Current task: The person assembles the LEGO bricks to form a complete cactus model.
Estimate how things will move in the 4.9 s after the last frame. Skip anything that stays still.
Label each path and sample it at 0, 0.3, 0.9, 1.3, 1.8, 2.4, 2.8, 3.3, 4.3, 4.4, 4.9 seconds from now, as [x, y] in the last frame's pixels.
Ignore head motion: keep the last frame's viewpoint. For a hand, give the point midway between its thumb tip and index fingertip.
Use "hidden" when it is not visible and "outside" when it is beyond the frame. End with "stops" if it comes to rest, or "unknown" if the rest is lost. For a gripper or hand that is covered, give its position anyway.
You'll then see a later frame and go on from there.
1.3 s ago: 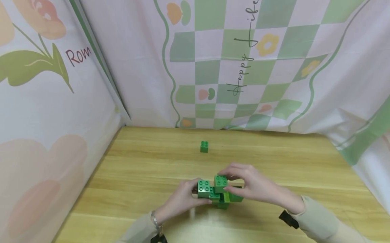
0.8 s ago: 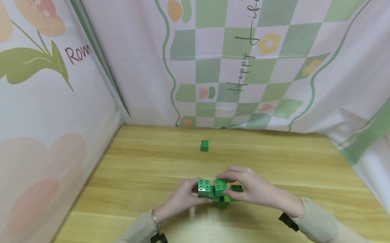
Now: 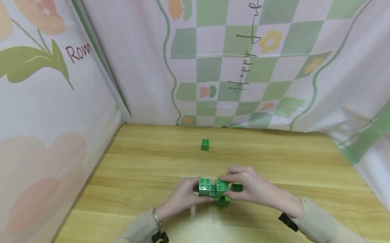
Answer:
green square LEGO brick: [205, 144] [205, 144] [205, 144] [205, 144] [205, 144] [205, 144] [205, 144] [206, 144] [211, 147] [212, 148] [221, 155]
right hand: [229, 186] [231, 185] [229, 185] [230, 186] [230, 186] [229, 151] [222, 144] [216, 144] [220, 147] [221, 148] [230, 156]

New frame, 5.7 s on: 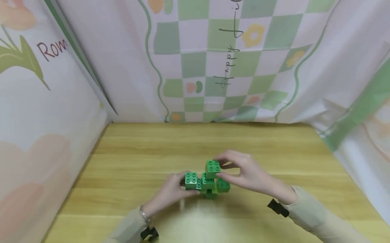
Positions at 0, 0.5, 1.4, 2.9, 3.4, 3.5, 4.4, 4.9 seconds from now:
right hand: [223, 169] [222, 173] [222, 174] [221, 173] [221, 174] [221, 174] [236, 184] [236, 186]

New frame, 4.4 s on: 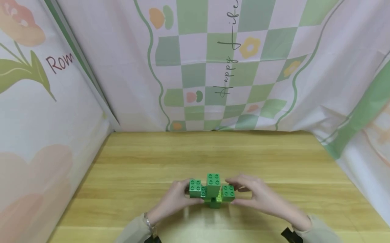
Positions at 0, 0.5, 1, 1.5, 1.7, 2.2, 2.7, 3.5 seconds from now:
green LEGO cactus model: [212, 194] [213, 193] [212, 193] [211, 187] [210, 186] [209, 181] stops
green square LEGO brick: [213, 193] [213, 193] [214, 192] [212, 182] [211, 178] [208, 168] stops
green square LEGO brick: [213, 182] [214, 182] [214, 181] [212, 168] [211, 164] [208, 155] [206, 154] [206, 159]
left hand: [211, 195] [210, 194] [202, 190] [200, 181] [200, 178] [199, 171] stops
right hand: [237, 191] [237, 193] [237, 193] [237, 183] [237, 179] [234, 172] [233, 170] [230, 174]

